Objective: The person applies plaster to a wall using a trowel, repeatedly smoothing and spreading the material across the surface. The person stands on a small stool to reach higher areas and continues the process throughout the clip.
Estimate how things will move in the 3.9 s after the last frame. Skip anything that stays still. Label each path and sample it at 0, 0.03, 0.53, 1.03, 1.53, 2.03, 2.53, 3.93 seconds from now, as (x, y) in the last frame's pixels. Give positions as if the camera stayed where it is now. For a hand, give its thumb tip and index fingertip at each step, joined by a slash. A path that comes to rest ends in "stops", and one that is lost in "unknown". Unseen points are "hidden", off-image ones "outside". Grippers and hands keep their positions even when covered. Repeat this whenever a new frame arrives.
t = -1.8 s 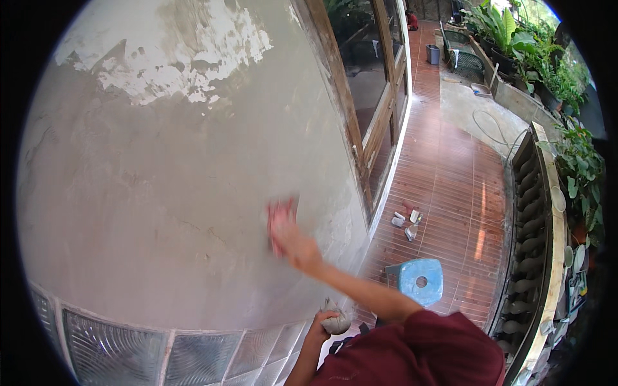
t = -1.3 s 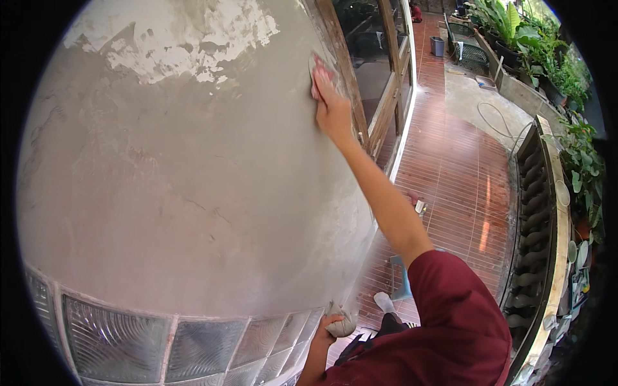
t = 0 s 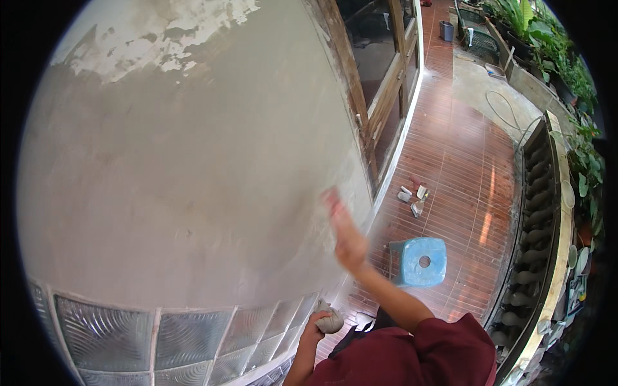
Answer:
red plaster scraper: (332, 201) (343, 190) (373, 239) (370, 265) (408, 253) (406, 259) (386, 246) (343, 222)
plastic bag of grey plaster: (329, 320) (329, 320) (316, 300) (314, 299) (364, 289) (366, 288) (345, 284) hidden
left hand: (329, 316)/(331, 308) (329, 315)/(330, 307) (323, 291)/(326, 282) (329, 285)/(326, 274) (384, 271)/(366, 265) (385, 274)/(365, 268) (360, 268)/(345, 266) (308, 253)/(301, 250)
right hand: (338, 229)/(334, 213) (349, 219)/(345, 200) (382, 249)/(380, 239) (388, 263)/(383, 253) (428, 251)/(418, 237) (425, 256)/(416, 245) (408, 244)/(400, 232) (361, 223)/(356, 214)

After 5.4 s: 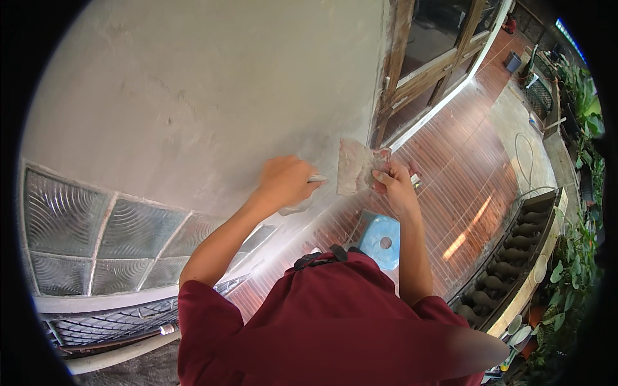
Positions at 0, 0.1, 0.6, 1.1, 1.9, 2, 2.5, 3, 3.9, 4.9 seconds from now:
red plaster scraper: (360, 168) (356, 169) (351, 174) (422, 49) hidden hidden hidden outside outside outside
plastic bag of grey plaster: (299, 196) (303, 201) (308, 204) (291, 203) (303, 217) (302, 218) (304, 220) (300, 228) (306, 233) (328, 223)
left hand: (320, 184)/(311, 182) (325, 190)/(316, 187) (318, 194)/(315, 191) (307, 185)/(303, 192) (313, 196)/(316, 201) (313, 197)/(316, 202) (315, 201)/(317, 205) (312, 211)/(315, 214) (313, 213)/(317, 216) (326, 202)/(333, 206)
right hand: (373, 171)/(372, 165) (371, 173)/(368, 166) (367, 179)/(365, 171) (439, 69)/(442, 55) unknown

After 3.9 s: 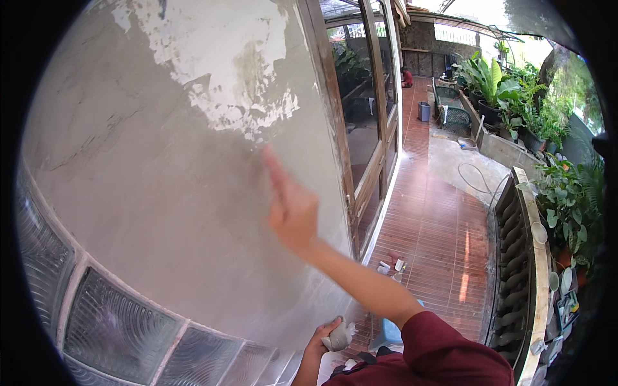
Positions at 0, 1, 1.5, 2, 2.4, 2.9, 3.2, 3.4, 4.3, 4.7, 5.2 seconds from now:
red plaster scraper: (267, 157) (271, 115) (307, 96) (320, 113) (306, 124) (162, 199) (331, 153) (342, 149) (290, 158) (218, 206) (348, 170)
plastic bag of grey plaster: (339, 337) (352, 321) (359, 329) (360, 323) (354, 342) (347, 369) outside outside outside outside outside
left hand: (338, 318)/(341, 321) (343, 306)/(350, 308) (348, 315)/(354, 314) (350, 309)/(354, 309) (343, 328)/(346, 327) (334, 359)/(337, 352) (337, 378)/(341, 372) (336, 385)/(338, 381) (318, 384)/(321, 381) outside outside
right hand: (277, 181)/(273, 146) (293, 135)/(289, 111) (302, 114)/(306, 92) (316, 138)/(323, 107) (297, 144)/(304, 119) (187, 241)/(177, 182) (321, 172)/(325, 147) (339, 160)/(343, 139) (284, 179)/(291, 150) (220, 236)/(222, 193) (346, 185)/(352, 156)

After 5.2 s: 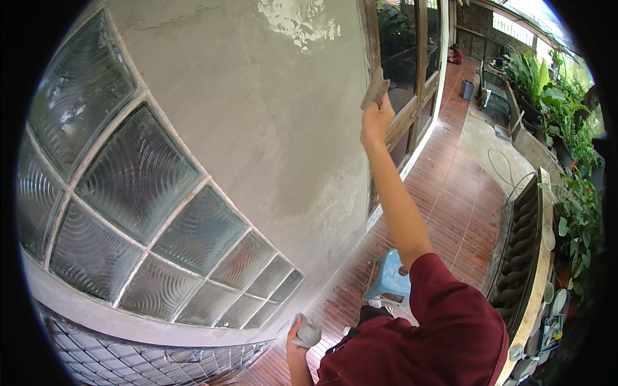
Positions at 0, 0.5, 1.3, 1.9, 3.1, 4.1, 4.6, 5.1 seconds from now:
red plaster scraper: (376, 92) (356, 65) (323, 130) (361, 215) (368, 215) (362, 225) (363, 228) (368, 227)
plastic bag of grey plaster: (307, 333) (309, 323) (310, 316) (323, 280) (342, 232) (338, 243) (338, 255) (341, 245)
left hand: (298, 319)/(302, 316) (297, 312)/(301, 309) (302, 301)/(306, 298) (314, 257)/(320, 262) (352, 214)/(344, 215) (351, 231)/(346, 228) (340, 240)/(340, 240) (353, 230)/(345, 229)
right hand: (371, 103)/(380, 82) (349, 77)/(359, 59) (326, 164)/(329, 128) (376, 212)/(371, 211) (383, 208)/(375, 206) (375, 216)/(366, 217) (375, 219)/(367, 220) (380, 219)/(374, 221)

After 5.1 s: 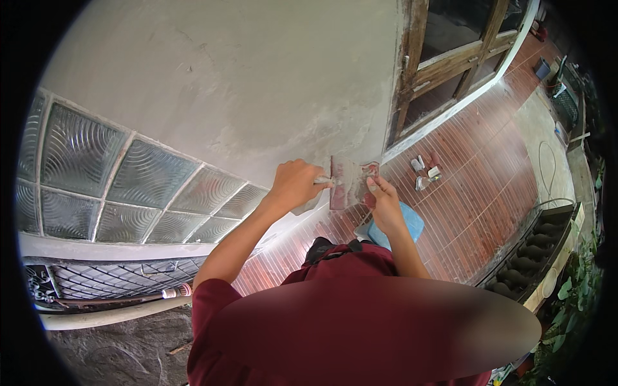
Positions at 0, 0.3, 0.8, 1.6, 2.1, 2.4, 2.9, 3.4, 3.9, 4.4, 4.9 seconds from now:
red plaster scraper: (351, 183) (364, 183) (373, 184) (353, 197) (350, 197) (351, 197) (352, 198) (352, 197) (361, 195) stops
plastic bag of grey plaster: (308, 198) (300, 195) (310, 220) (307, 229) (310, 223) (312, 221) (313, 223) stops
left hand: (328, 184)/(320, 179) (288, 166)/(308, 172) (308, 210)/(313, 198) (315, 218)/(316, 212) (330, 212)/(323, 215) (333, 211)/(323, 215) (331, 212)/(320, 217) (332, 212)/(323, 217) (337, 217)/(332, 217) (329, 213)/(324, 213) (333, 219)/(330, 217)
right hand: (369, 180)/(363, 178) (384, 181)/(379, 176) (396, 185)/(390, 180) (372, 194)/(366, 190) (368, 191)/(360, 189) (369, 193)/(361, 190) (370, 191)/(361, 191) (368, 194)/(360, 193) (376, 192)/(368, 188) stops

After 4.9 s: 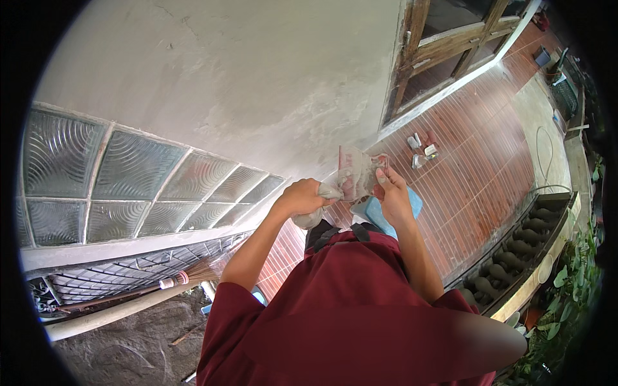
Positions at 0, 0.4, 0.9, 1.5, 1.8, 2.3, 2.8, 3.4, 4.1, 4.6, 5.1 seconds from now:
red plaster scraper: (360, 174) (363, 171) (369, 173) (363, 181) (364, 184) (365, 187) (397, 125) hidden hidden hidden hidden
plastic bag of grey plaster: (311, 209) (313, 204) (314, 204) (314, 194) (313, 198) (315, 192) (301, 193) (292, 202) (288, 196) (289, 193) (308, 191)
left hand: (331, 201)/(329, 198) (333, 195)/(332, 190) (336, 194)/(335, 191) (337, 185)/(331, 184) (335, 191)/(327, 187) (338, 183)/(328, 178) (293, 168)/(300, 171) (271, 186)/(284, 186) (275, 175)/(287, 179) (279, 171)/(289, 177) (298, 167)/(309, 173)
right hand: (378, 169)/(370, 166) (379, 169)/(370, 164) (386, 170)/(380, 166) (383, 176)/(375, 172) (384, 178)/(376, 174) (385, 182)/(378, 179) (421, 127)/(415, 119) unknown

